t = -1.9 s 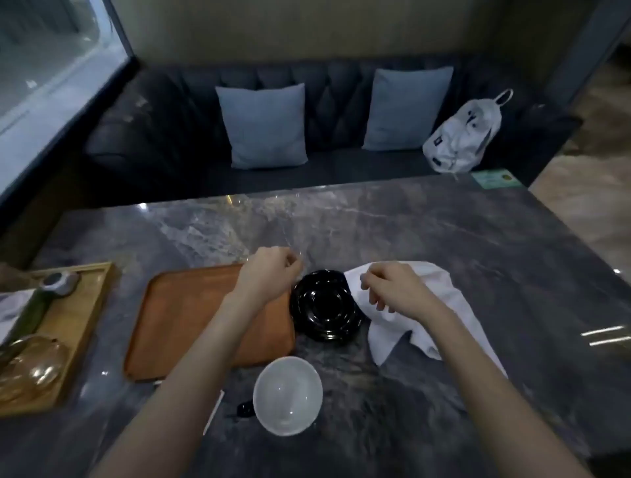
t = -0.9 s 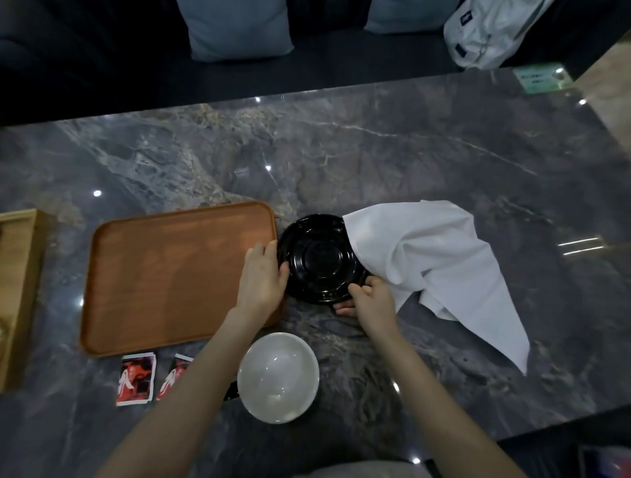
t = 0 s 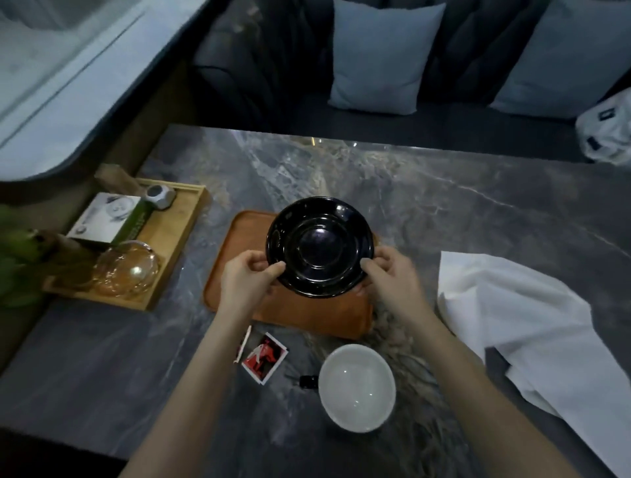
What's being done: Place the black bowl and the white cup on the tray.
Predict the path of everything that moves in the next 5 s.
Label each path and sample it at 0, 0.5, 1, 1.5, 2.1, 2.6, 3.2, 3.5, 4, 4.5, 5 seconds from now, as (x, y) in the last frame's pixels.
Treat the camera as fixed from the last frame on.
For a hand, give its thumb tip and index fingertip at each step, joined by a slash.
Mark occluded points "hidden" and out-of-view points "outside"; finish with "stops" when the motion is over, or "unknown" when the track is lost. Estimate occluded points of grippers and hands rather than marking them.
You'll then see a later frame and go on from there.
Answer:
glossy black saucer bowl: (319, 246) (260, 253) (257, 258) (255, 256) (262, 265) stops
white cup with black outside and handle: (356, 388) (356, 388) (356, 388) (356, 388) (356, 388) (356, 388) (336, 344) (298, 285) (251, 247) stops
left hand: (281, 263)/(273, 259) (230, 273)/(224, 271) (226, 276)/(221, 274) (228, 274)/(214, 265) (290, 330)/(288, 309) (309, 394)/(321, 366) (290, 359)/(303, 342) (261, 309)/(264, 290) (221, 271)/(221, 255) stops
right hand: (363, 261)/(358, 261) (297, 255)/(293, 252) (293, 260)/(290, 255) (293, 259)/(295, 267) (364, 326)/(363, 304) (385, 387)/(379, 352) (369, 335)/(357, 304) (327, 267)/(324, 257) (280, 232)/(269, 223) (277, 233)/(265, 227) (273, 232)/(266, 221)

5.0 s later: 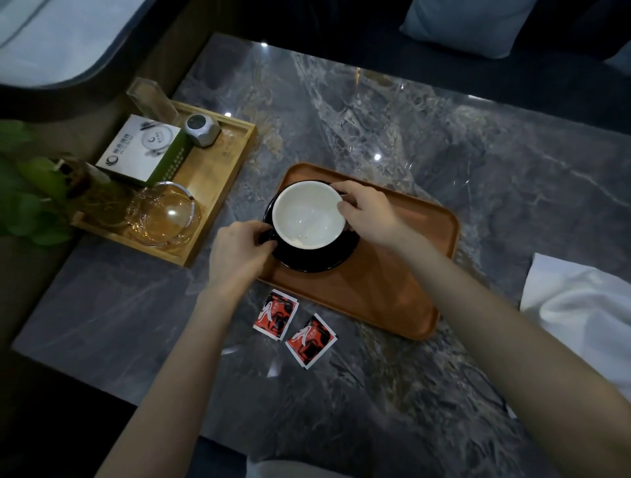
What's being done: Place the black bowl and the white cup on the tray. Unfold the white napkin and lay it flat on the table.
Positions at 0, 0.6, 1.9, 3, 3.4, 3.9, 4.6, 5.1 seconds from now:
white cloth napkin: (584, 315) (584, 315) (553, 311) (469, 280) (486, 290) (521, 220) (536, 312) (472, 353)
left hand: (271, 238)/(272, 220) (317, 202)/(305, 203) (575, 338)/(582, 350) outside outside unknown
right hand: (339, 200)/(329, 184) (412, 216)/(402, 222) (614, 393)/(590, 370) outside outside outside unknown

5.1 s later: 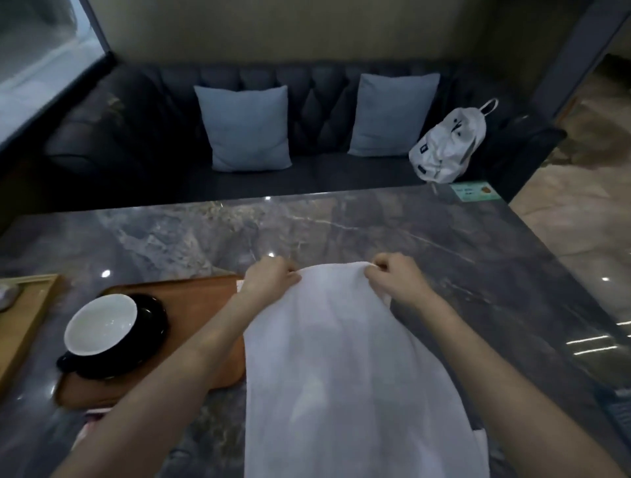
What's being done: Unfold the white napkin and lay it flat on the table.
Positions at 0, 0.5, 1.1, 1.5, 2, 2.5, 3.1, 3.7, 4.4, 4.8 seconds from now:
white cloth napkin: (350, 379) (359, 369) (350, 370) (352, 366) (350, 366) (343, 375) (342, 373) (343, 363) (360, 362) (360, 362)
left hand: (298, 271)/(296, 271) (304, 262)/(298, 270) (349, 292)/(335, 279) (345, 294)/(332, 281) (346, 290)/(332, 273) (420, 332)/(404, 318) (419, 348)/(404, 327) (419, 345)/(403, 323) (376, 335)/(365, 313) (361, 325)/(357, 321)
right hand: (367, 271)/(384, 280) (364, 251)/(364, 255) (362, 254)/(366, 259) (400, 254)/(402, 259) (407, 249)/(406, 248) (430, 305)/(439, 302) (448, 295)/(450, 299) (464, 378)/(459, 373) (417, 322)/(415, 304) (368, 279)/(361, 272)

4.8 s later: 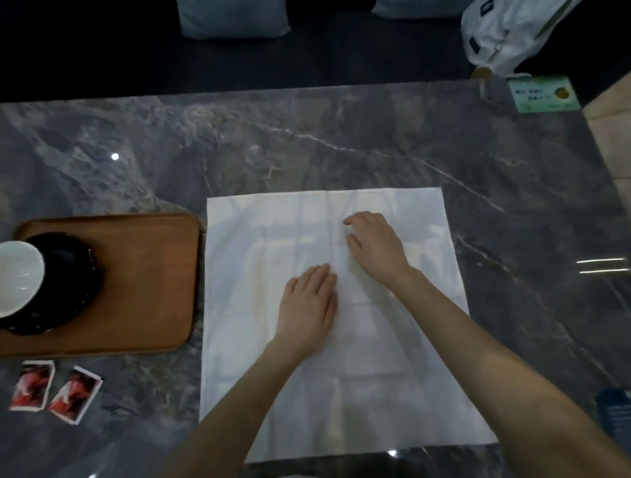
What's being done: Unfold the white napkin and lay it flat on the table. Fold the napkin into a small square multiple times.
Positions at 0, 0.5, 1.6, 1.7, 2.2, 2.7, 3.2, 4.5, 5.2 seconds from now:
white cloth napkin: (335, 315) (335, 315) (343, 347) (344, 347) (340, 360) (342, 363) (346, 369) (330, 358) (323, 366)
left hand: (332, 292)/(331, 281) (318, 208)/(315, 190) (275, 278)/(280, 279) (265, 300)/(278, 295) (255, 403)/(283, 397) (254, 445)/(281, 434) (274, 450)/(273, 441) (263, 443)/(289, 430) (368, 437)/(386, 434)
right hand: (352, 233)/(346, 219) (343, 206)/(346, 182) (421, 296)/(411, 281) (426, 312)/(415, 295) (436, 412)/(425, 413) (442, 440)/(427, 438) (442, 458)/(435, 459) (481, 431)/(482, 422) (475, 436)/(479, 432)

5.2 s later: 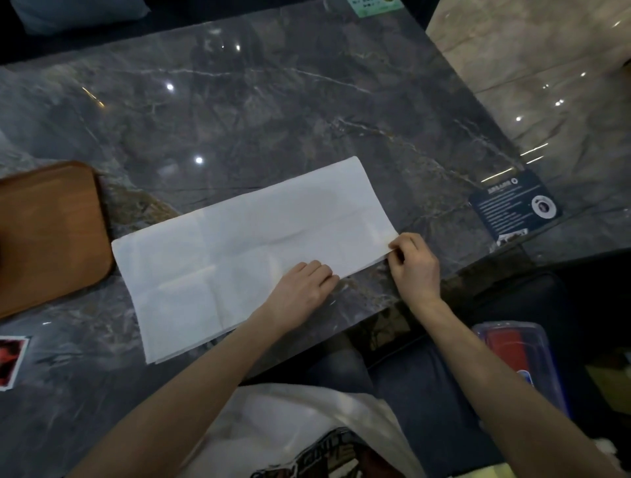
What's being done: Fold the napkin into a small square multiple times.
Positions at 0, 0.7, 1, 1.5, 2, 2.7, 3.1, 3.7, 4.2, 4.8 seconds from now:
white cloth napkin: (258, 256) (265, 249) (265, 249) (265, 249) (265, 249) (265, 249) (265, 249) (265, 249) (261, 253) (228, 253)
left hand: (313, 293)/(326, 282) (284, 284)/(280, 261) (259, 262)/(242, 230) (241, 234)/(226, 206) (204, 232)/(187, 211) (208, 249)/(190, 227) (222, 285)/(213, 258) (281, 258)/(274, 234) (313, 250)/(296, 218) (291, 233)/(268, 190)
right hand: (393, 256)/(394, 250) (338, 240)/(332, 233) (255, 229)/(250, 204) (244, 223)/(243, 197) (275, 206)/(279, 176) (299, 204)/(313, 177) (299, 250)/(309, 215) (356, 217)/(371, 200) (354, 214)/(370, 200) (265, 184)/(259, 168)

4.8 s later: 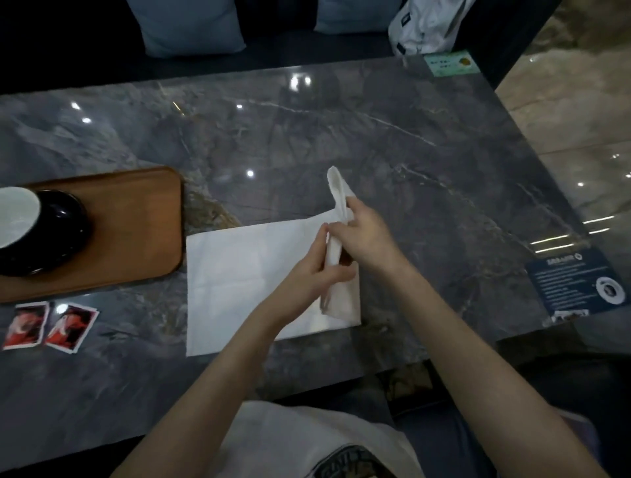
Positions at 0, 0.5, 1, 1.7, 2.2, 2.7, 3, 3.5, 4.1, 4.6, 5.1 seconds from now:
white cloth napkin: (286, 274) (264, 281) (257, 284) (254, 287) (255, 282) (255, 282) (255, 282) (255, 282) (255, 282) (259, 287) (259, 287)
left hand: (349, 269)/(333, 224) (254, 295)/(253, 249) (210, 304)/(218, 300) (192, 311)/(187, 322) (236, 259)/(231, 235) (241, 258)/(231, 235) (240, 259)/(231, 239) (254, 289)/(253, 267) (221, 330)/(215, 309) (218, 239)/(227, 222) (222, 244)/(227, 230)
right hand: (333, 219)/(330, 204) (248, 205)/(243, 189) (201, 227)/(210, 234) (197, 232)/(202, 237) (226, 240)/(225, 231) (287, 247)/(308, 221) (244, 287)/(254, 264) (275, 302)/(292, 278) (304, 305)/(309, 283) (293, 247)/(286, 217) (291, 253)/(286, 226)

